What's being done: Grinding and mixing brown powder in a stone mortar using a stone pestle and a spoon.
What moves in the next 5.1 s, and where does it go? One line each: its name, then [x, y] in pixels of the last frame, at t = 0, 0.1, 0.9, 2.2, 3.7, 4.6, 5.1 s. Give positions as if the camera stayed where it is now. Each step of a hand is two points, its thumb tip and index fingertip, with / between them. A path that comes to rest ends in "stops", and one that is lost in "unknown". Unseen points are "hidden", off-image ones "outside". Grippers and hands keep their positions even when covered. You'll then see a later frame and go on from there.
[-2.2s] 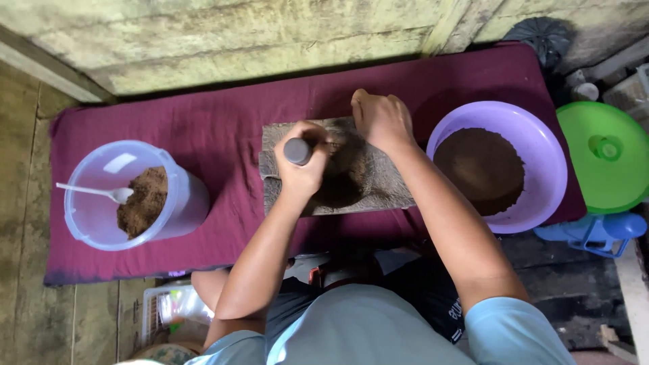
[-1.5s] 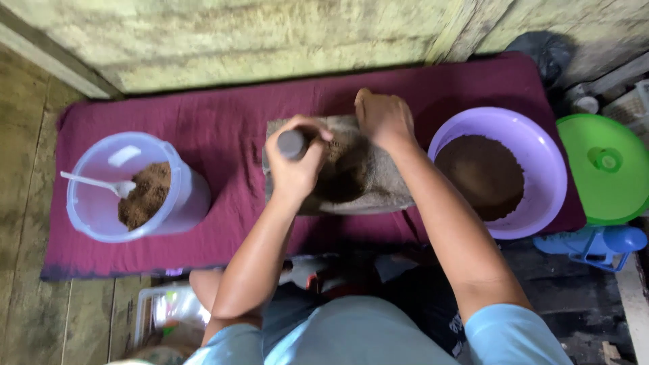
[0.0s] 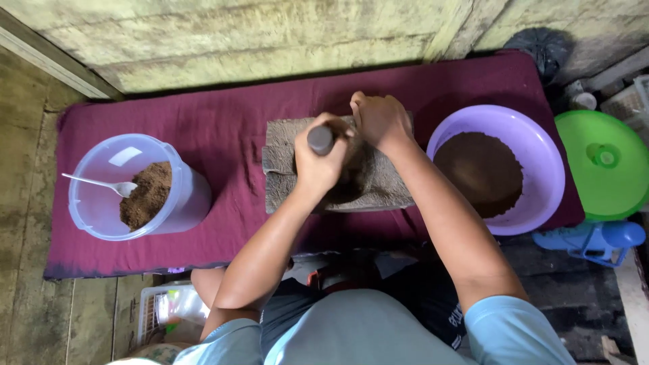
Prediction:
dark stone pestle: [326, 148] [324, 151] [292, 162] [303, 161] [289, 150] stops
left hand: [346, 137]/[352, 134] [342, 141]/[350, 139] [304, 144]/[310, 140] [333, 149]/[337, 146] [303, 138]/[305, 131] stops
right hand: [351, 104]/[360, 110] [353, 106]/[360, 111] [352, 103]/[361, 111] [356, 108]/[361, 113] [362, 173]/[353, 177] [361, 173]/[355, 175] [359, 190]/[351, 188]

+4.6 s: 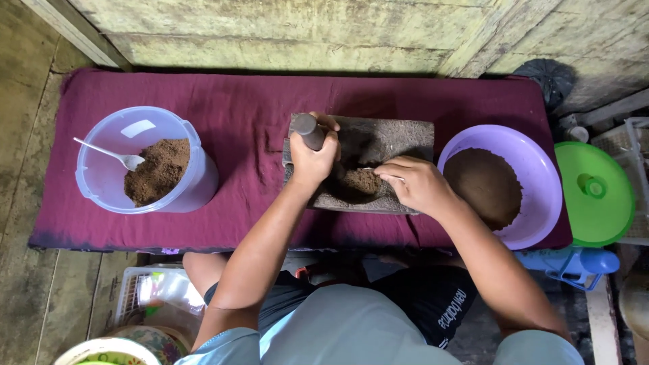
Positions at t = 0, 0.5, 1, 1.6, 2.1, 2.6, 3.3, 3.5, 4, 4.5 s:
dark stone pestle: [317, 142] [316, 142] [315, 143] [302, 157] [302, 156] [305, 158] [302, 149] [302, 151] [304, 158] [322, 150]
small metal spoon: [373, 171] [368, 176] [364, 163] [375, 171] [354, 177] hidden hidden hidden [367, 166] [374, 96]
left hand: [334, 134]/[339, 129] [334, 133]/[337, 129] [333, 132]/[330, 127] [322, 144]/[324, 141] [321, 140]/[321, 139] [330, 144]/[331, 142] [329, 133]/[329, 132] [329, 136]/[329, 135] [334, 144]/[333, 144] [352, 136]/[351, 131]
right hand: [383, 175]/[377, 176] [383, 191]/[375, 188] [378, 160]/[374, 165] [389, 174]/[384, 175] [368, 178]/[365, 187] [368, 151]/[369, 162] [364, 167]/[367, 173] [359, 167]/[360, 172] [375, 163]/[373, 172] [379, 104]/[371, 105]

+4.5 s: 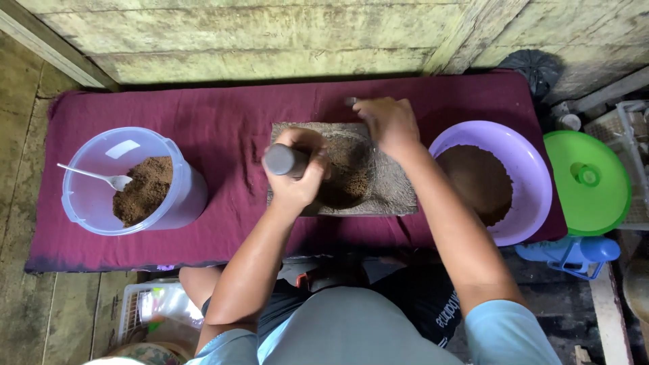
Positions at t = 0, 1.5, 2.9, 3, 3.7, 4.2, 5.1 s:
dark stone pestle: [295, 163] [311, 178] [318, 187] [332, 173] [336, 173] [333, 176] [334, 169]
left hand: [324, 147]/[323, 142] [338, 168]/[342, 162] [366, 167]/[368, 162] [360, 156]/[369, 150] [360, 165]/[369, 160] [352, 171]/[361, 169] [349, 158]/[356, 152]
right hand: [357, 110]/[350, 111] [358, 115]/[364, 124] [362, 117]/[366, 123] [360, 116]/[366, 124] [360, 116]/[365, 119] [361, 117]/[366, 123] [360, 116]/[368, 126]

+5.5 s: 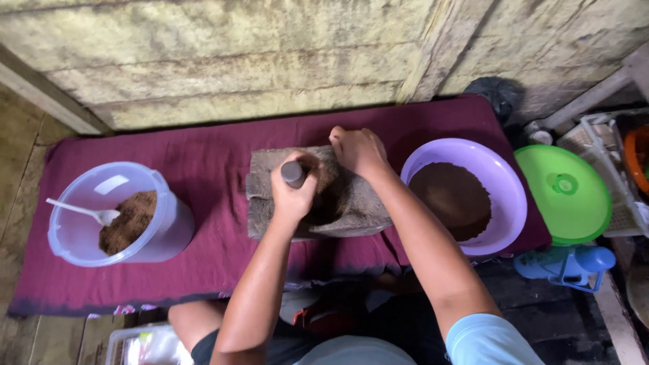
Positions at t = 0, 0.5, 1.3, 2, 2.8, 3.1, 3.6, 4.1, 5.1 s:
dark stone pestle: [300, 181] [292, 184] [275, 178] [288, 165] [303, 169] [285, 176] [281, 182] [268, 179] [265, 178]
left hand: [317, 170]/[319, 164] [312, 172]/[316, 170] [288, 162]/[291, 160] [312, 153]/[318, 151] [317, 158]/[322, 155] [308, 165]/[313, 162] [301, 171]/[306, 169] [288, 163]/[290, 161] [282, 162]/[284, 160]

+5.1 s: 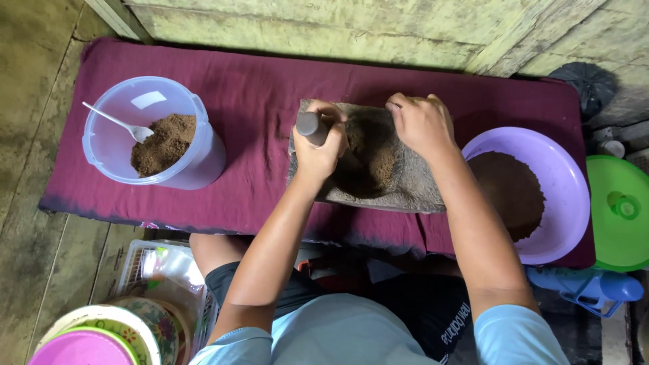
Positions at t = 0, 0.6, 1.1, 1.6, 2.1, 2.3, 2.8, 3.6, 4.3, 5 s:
dark stone pestle: [319, 136] [321, 137] [315, 152] [361, 129] [370, 118] [358, 122] [340, 109] [330, 116] [324, 112] [325, 111]
small metal spoon: hidden hidden hidden hidden hidden hidden hidden [380, 135] [364, 142] [378, 154]
left hand: [343, 122]/[346, 119] [344, 126]/[347, 122] [351, 138]/[351, 136] [398, 120]/[412, 110] [393, 108]/[406, 101] [389, 113]/[404, 105] [378, 95]/[390, 88] [348, 101]/[349, 95] [342, 94]/[336, 92] [341, 94]/[335, 92]
right hand: [392, 107]/[392, 106] [395, 104]/[397, 110] [394, 103]/[394, 115] [393, 101]/[396, 114] [389, 99]/[396, 121] [391, 102]/[400, 119] [390, 101]/[398, 119] [394, 138]/[387, 140] [377, 144]/[366, 147] [398, 153]/[389, 159]

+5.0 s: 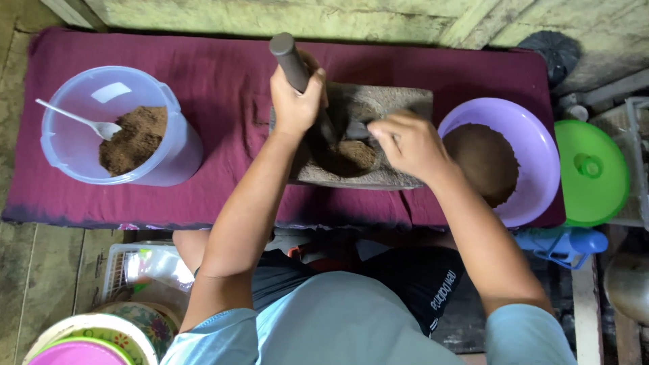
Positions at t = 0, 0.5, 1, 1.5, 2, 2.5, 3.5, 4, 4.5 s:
dark stone pestle: [305, 88] [303, 90] [305, 90] [303, 88] [300, 87] [294, 83] [292, 88] stops
small metal spoon: [361, 131] [362, 123] [353, 125] [357, 127] [362, 129] [355, 128] [351, 142] [349, 150] [361, 149]
left hand: [320, 70]/[314, 68] [321, 71]/[318, 66] [324, 71]/[322, 66] [319, 70]/[316, 66] [313, 60]/[310, 55] [310, 69]/[305, 60] [305, 66]/[298, 64] stops
right hand: [381, 128]/[373, 135] [372, 125]/[366, 125] [350, 115]/[351, 118] [364, 131]/[365, 142] [369, 128]/[366, 133] [363, 120]/[360, 130] [354, 126]/[353, 133] [358, 151]/[349, 154] [378, 161]/[368, 159]

